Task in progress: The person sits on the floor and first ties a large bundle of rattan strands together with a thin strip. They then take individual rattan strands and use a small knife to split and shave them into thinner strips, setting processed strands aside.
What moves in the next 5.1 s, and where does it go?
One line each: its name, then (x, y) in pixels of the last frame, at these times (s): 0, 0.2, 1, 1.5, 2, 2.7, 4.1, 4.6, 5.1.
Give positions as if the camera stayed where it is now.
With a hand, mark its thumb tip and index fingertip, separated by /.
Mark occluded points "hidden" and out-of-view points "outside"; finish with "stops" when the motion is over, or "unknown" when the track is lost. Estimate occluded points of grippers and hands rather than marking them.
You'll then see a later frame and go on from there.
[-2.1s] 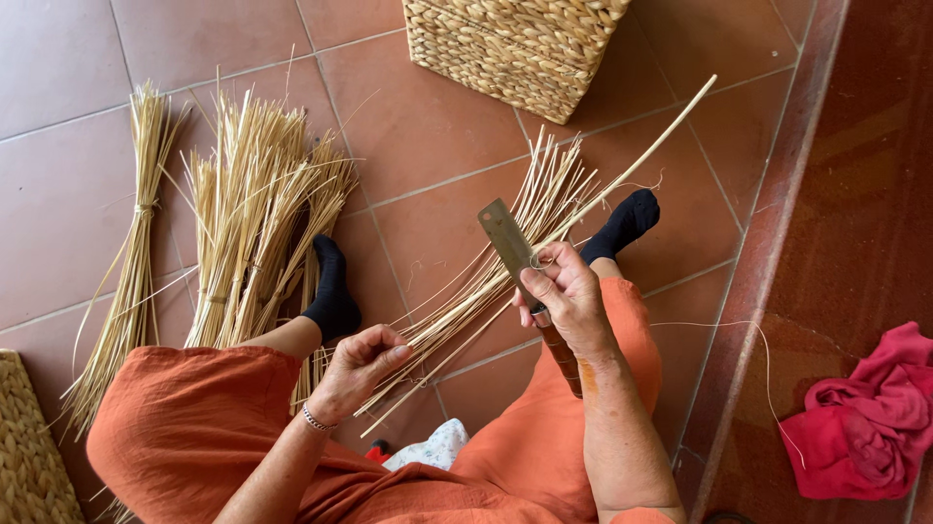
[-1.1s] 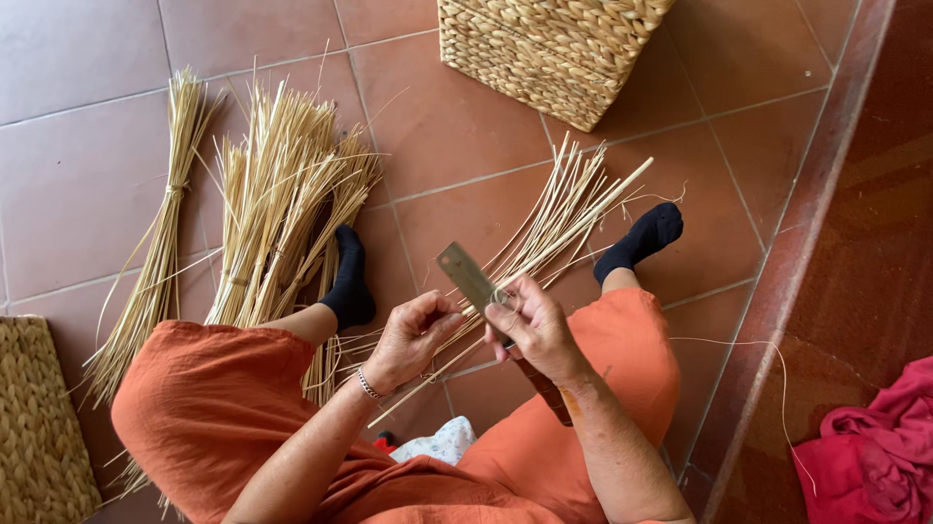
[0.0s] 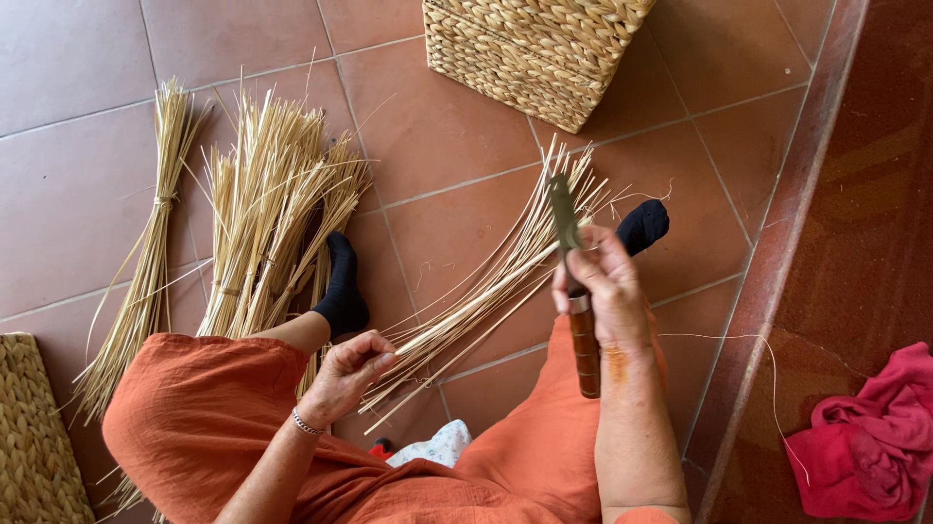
knife with wooden handle: (577, 294) (634, 271) (485, 337) (509, 284) (531, 270) (477, 316) (494, 309) (570, 292) (629, 289)
long rattan strand: (488, 298) (447, 286) (255, 218) (508, 208) (575, 170) (561, 146) (477, 270) (392, 309) (325, 310)
left hand: (393, 359)/(392, 362) (374, 347)/(379, 349) (225, 216)/(226, 219) (398, 292)/(417, 293) (385, 286)/(387, 280) (414, 316)/(415, 306) (423, 307)/(422, 297) (384, 319)/(384, 310) (301, 319)/(304, 308)
right hand: (575, 253)/(576, 241) (648, 227)/(648, 215) (474, 303)/(450, 264) (500, 246)/(489, 216) (526, 235)/(519, 197) (457, 285)/(454, 269) (484, 273)/(485, 263) (571, 252)/(571, 243) (640, 250)/(640, 243)

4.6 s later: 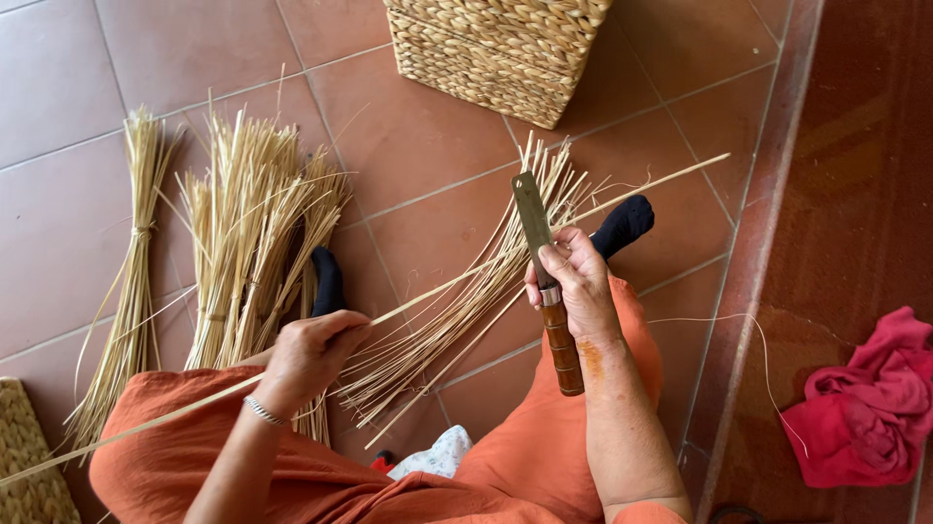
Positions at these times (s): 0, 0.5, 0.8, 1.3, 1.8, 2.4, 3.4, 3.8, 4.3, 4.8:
knife with wooden handle: (550, 288) (608, 280) (650, 285) (541, 322) (551, 310) (540, 322) (487, 335) (501, 344) (509, 344) (510, 347)
long rattan strand: (372, 322) (304, 329) (290, 269) (230, 115) (287, 248) (350, 247) (327, 288) (329, 287) (331, 280) (336, 275)
left hand: (365, 332)/(365, 322) (283, 339)/(286, 328) (278, 286)/(279, 273) (236, 114)/(237, 115) (250, 241)/(252, 242) (267, 270)/(284, 271) (435, 286)/(440, 281) (442, 290)/(448, 292) (452, 293)/(458, 285) (455, 296)/(462, 287)
right hand: (546, 249)/(546, 239) (615, 240)/(616, 234) (678, 248)/(665, 236) (542, 271)/(503, 271) (570, 263)/(534, 233) (557, 280)/(507, 255) (499, 294)/(447, 269) (515, 300)/(455, 286) (528, 309)/(468, 282) (530, 310)/(469, 285)

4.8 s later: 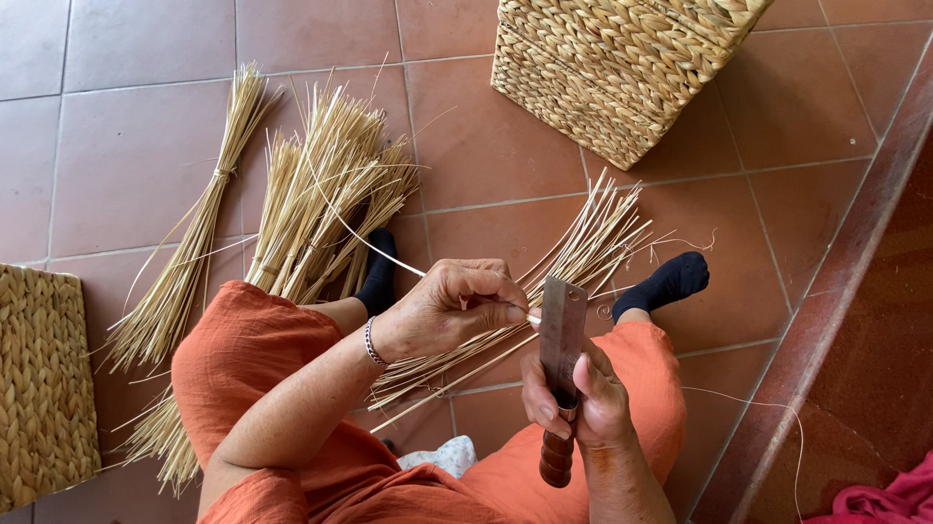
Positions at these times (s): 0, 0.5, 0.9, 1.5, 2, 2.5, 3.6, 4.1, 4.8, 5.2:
knife with wooden handle: (561, 387) (560, 385) (560, 388) (559, 388) (557, 387) (559, 386) (566, 378) (586, 385) (598, 384) (595, 393)
long rattan strand: (411, 269) (415, 269) (414, 269) (416, 272) (417, 273) (418, 273) (420, 274) (437, 267) (457, 271) (457, 273)
left hand: (520, 321)/(528, 314) (527, 321)/(531, 314) (524, 323)/(528, 318) (527, 328)/(530, 321) (528, 330)/(534, 321) (528, 328)/(523, 322) (534, 324)/(539, 310) (545, 322)/(541, 311) (566, 330)/(560, 320) (569, 331)/(550, 321)
right hand: (592, 356)/(534, 313) (593, 357)/(537, 314) (593, 361)/(535, 317) (592, 367)/(535, 321) (589, 367)/(537, 320) (597, 355)/(531, 323) (609, 343)/(545, 361) (628, 355)/(552, 314) (639, 357)/(565, 320) (632, 352)/(567, 318)

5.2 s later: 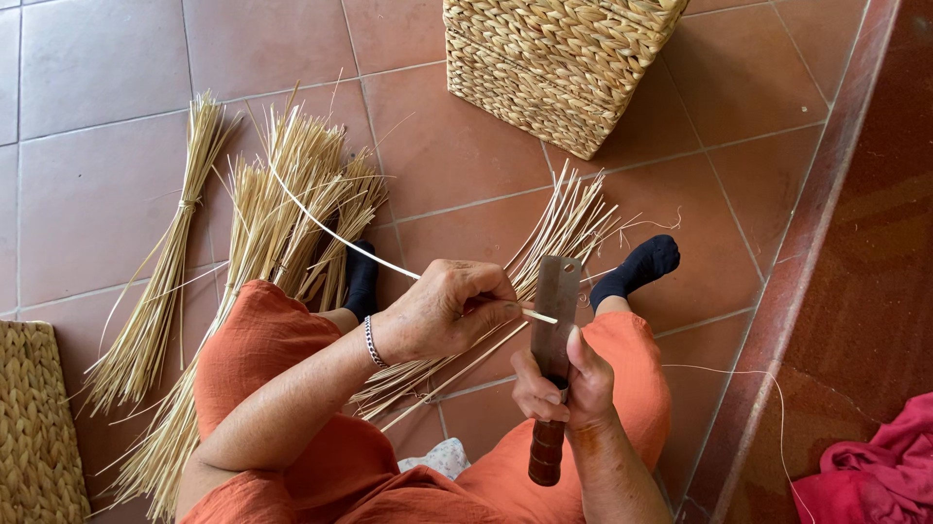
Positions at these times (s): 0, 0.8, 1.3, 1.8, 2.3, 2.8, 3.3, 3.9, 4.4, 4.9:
knife with wooden handle: (551, 373) (557, 381) (550, 376) (569, 375) (539, 374) (544, 366) (573, 358) (576, 385) hidden hidden
long rattan strand: (405, 272) (409, 280) (410, 283) (417, 278) (424, 269) (419, 280) (514, 300) (431, 294) (382, 392) (377, 381)
left hand: (518, 316)/(501, 309) (516, 320)/(503, 318) (516, 317)/(505, 311) (517, 314)/(514, 302) (535, 334)/(478, 318) (506, 318)/(499, 320) (508, 297)/(517, 302) (514, 348)/(528, 338) outside/(474, 514) (464, 506)/(459, 493)
right hand: (583, 329)/(519, 304) (586, 334)/(520, 307) (577, 331)/(522, 305) (599, 331)/(542, 354) (564, 336)/(520, 332) (566, 322)/(524, 323) (608, 315)/(548, 298) (594, 356)/(542, 340) unknown

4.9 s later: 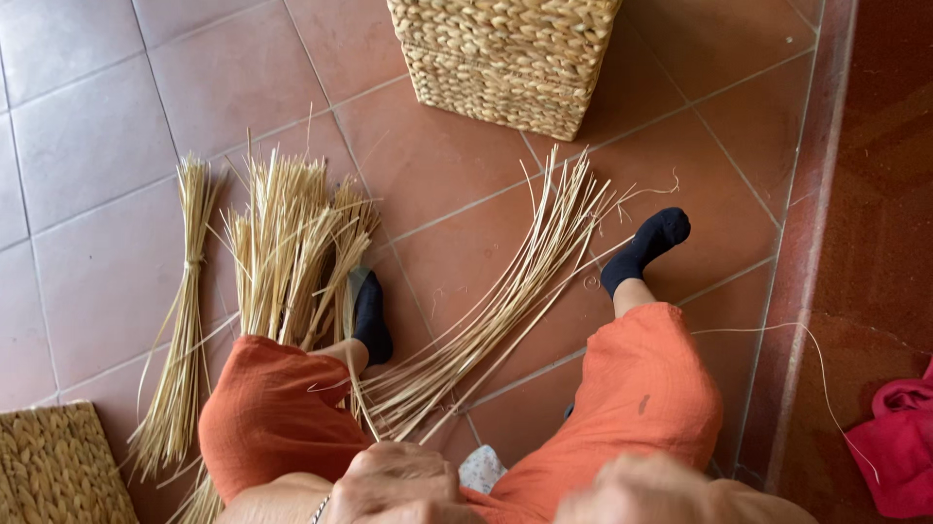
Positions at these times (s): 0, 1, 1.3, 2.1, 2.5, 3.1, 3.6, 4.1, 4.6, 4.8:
knife with wooden handle: hidden (653, 297) (648, 279) (557, 372) (556, 369) (557, 330) (561, 314) (572, 307) (533, 334) (541, 332)
long rattan strand: (367, 419) (496, 370) (494, 347) (511, 343) (515, 344) (507, 322) (488, 313) (474, 305) (504, 297) (510, 298)
left hand: outside/(471, 521) (495, 379)/(484, 372) (497, 352)/(475, 348) (515, 354)/(469, 352) (500, 351)/(475, 352) (506, 321)/(464, 337) (477, 311)/(457, 318) (468, 308)/(460, 305) (497, 302)/(484, 304) (494, 302)/(488, 304)
right hand: (673, 510)/(590, 498) (679, 249)/(630, 257) (668, 231)/(633, 239) (562, 339)/(528, 353) (553, 344)/(534, 351) (551, 302)/(528, 304) (550, 279)/(533, 288) (572, 265)/(546, 266) (527, 299)/(508, 304) (532, 296)/(517, 309)

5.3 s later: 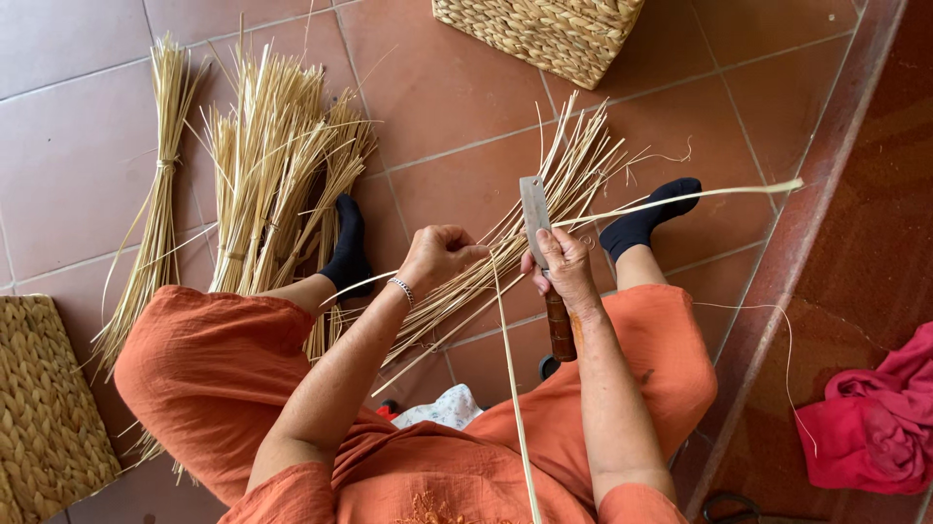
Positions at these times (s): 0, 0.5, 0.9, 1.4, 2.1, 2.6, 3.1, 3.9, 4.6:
knife with wooden handle: (548, 271) (557, 272) (563, 276) (565, 274) (530, 304) (465, 471) (539, 413) (615, 353) (588, 302)
long rattan strand: (490, 255) (481, 258) (470, 268) (468, 264) (514, 261) (560, 462) (565, 487) (518, 362) (488, 324)
left hand: (486, 252)/(475, 251) (479, 259)/(464, 259) (474, 268)/(445, 269) (464, 259)/(453, 256) (497, 262)/(488, 261) (496, 432)/(472, 427) (503, 462)/(442, 467) (516, 366)/(461, 361) (484, 322)/(444, 328)
right hand: (541, 232)/(525, 237) (547, 229)/(530, 235) (555, 227)/(540, 233) (561, 224)/(545, 228) (526, 264)/(507, 266) (576, 500)/(522, 471) unknown

